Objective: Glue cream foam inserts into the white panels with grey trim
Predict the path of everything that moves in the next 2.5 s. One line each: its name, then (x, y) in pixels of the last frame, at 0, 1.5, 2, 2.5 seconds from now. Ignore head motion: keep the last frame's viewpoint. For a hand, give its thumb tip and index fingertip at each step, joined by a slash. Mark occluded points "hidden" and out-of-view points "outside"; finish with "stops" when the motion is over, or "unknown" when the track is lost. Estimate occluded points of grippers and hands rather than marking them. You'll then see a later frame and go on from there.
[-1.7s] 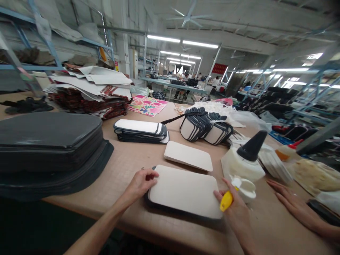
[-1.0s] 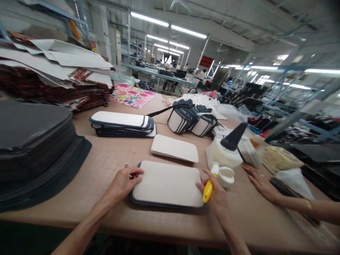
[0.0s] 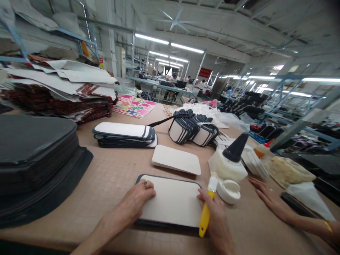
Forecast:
yellow-handled glue brush: (207, 211) hidden (203, 206) (170, 167)
cream foam insert: (171, 202) (152, 177) (160, 200) (113, 202)

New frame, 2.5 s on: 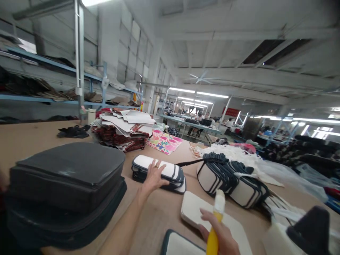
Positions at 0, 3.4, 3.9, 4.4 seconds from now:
yellow-handled glue brush: (215, 230) (279, 210) outside outside
white panel with grey trim: (158, 168) (217, 177) (215, 231) outside
white panel with grey trim: hidden (178, 203) (159, 163) (166, 163)
left hand: (164, 184)/(166, 170) (141, 183)/(138, 190) (158, 157)/(155, 150) (172, 254)/(175, 232)
right hand: (197, 220)/(196, 211) (259, 193)/(267, 193) unknown

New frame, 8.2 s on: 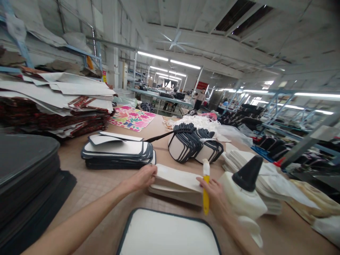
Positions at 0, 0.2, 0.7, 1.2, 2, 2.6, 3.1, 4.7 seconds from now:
yellow-handled glue brush: (206, 190) (238, 185) (215, 191) (215, 173) outside outside outside outside
cream foam insert: (179, 178) (186, 164) (178, 168) (177, 153) outside outside outside outside
left hand: (152, 176)/(156, 176) (147, 156)/(149, 155) (143, 156)/(146, 158) (138, 141)/(139, 141) (131, 251)/(138, 235) (128, 252)/(140, 234) (129, 252)/(140, 233) outside/(168, 248)
right hand: (205, 191)/(197, 178) (221, 182)/(222, 167) (216, 188)/(206, 180) (197, 176)/(205, 162) outside outside outside outside

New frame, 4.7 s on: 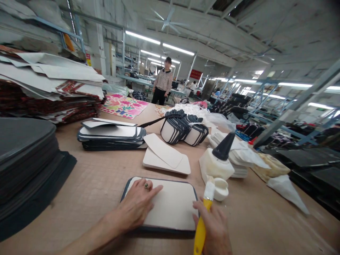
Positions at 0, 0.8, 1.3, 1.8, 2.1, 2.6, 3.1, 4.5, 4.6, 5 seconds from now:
yellow-handled glue brush: (203, 220) (192, 200) (171, 174) (144, 142) (141, 126) (218, 194) (199, 202) (199, 169) (212, 171) (257, 190)
cream foam insert: (165, 204) (155, 199) (130, 193) (130, 193) (130, 193) (130, 193) hidden hidden hidden hidden
white panel with grey trim: (110, 130) (110, 130) (108, 132) (86, 108) (113, 117) (162, 199) (162, 206) (159, 192) stops
cream foam insert: (164, 151) (164, 151) (164, 151) (164, 151) (164, 151) (164, 151) (164, 151) (169, 160) (166, 158) (166, 158)
left hand: (150, 203)/(159, 194) (139, 193)/(142, 177) (107, 130)/(104, 118) (84, 115)/(93, 107) (120, 143)/(117, 117) (120, 196)/(119, 167) (126, 215)/(134, 192) (154, 167)/(155, 159) (153, 168)/(155, 160) (152, 160)/(156, 162)
right hand: (193, 211)/(189, 203) (183, 198)/(182, 188) unknown

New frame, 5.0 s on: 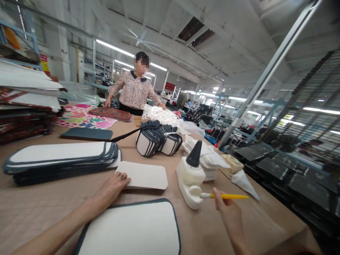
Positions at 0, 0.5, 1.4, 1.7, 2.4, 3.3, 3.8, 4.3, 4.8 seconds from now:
yellow-handled glue brush: (223, 196) (225, 208) (141, 158) (143, 160) (147, 168) (167, 167) (165, 183) (176, 169) (198, 241)
cream foam insert: (142, 175) (142, 175) (142, 175) (142, 175) (142, 175) (144, 177) (143, 177) (142, 158) (144, 229)
left hand: (124, 184)/(129, 185) (124, 184)/(129, 184) (113, 193)/(122, 192) (114, 192)/(123, 191) (107, 183)/(116, 183) (117, 184)/(118, 184) (116, 186)/(115, 184) (104, 159)/(110, 159) (87, 253)/(97, 227)
right hand: (214, 191)/(213, 200) (214, 200)/(213, 206) (133, 157)/(134, 163) (138, 160)/(140, 164) (143, 170)/(144, 174) (161, 165)/(157, 162) (163, 182)/(156, 175) (164, 171)/(167, 160) (183, 240)/(187, 216)

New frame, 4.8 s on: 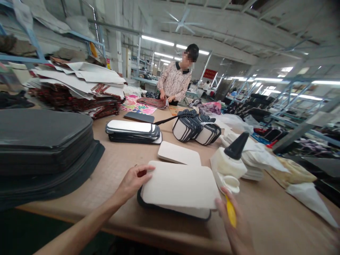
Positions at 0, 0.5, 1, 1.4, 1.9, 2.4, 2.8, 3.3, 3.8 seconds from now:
yellow-handled glue brush: (230, 206) (221, 217) (220, 217) (225, 214) (220, 215) (211, 202) (203, 188) (209, 182) (208, 177)
cream foam insert: (181, 186) (178, 191) (176, 193) (176, 187) (176, 188) (175, 190) (175, 186) (176, 179) (177, 178)
left hand: (153, 177)/(155, 168) (147, 181)/(156, 175) (145, 186)/(154, 177) (148, 183)/(155, 176) (147, 183)/(154, 177) (165, 189)/(174, 181) (162, 189)/(164, 169) (160, 167)/(162, 167) (160, 166)/(161, 165)
right hand: (216, 199)/(220, 188) (208, 209)/(215, 197) (206, 209)/(212, 196) (210, 204)/(216, 194) (210, 206)/(213, 197) (202, 198)/(198, 193) (194, 188)/(193, 180) (201, 180)/(200, 177) (201, 172)/(201, 169)

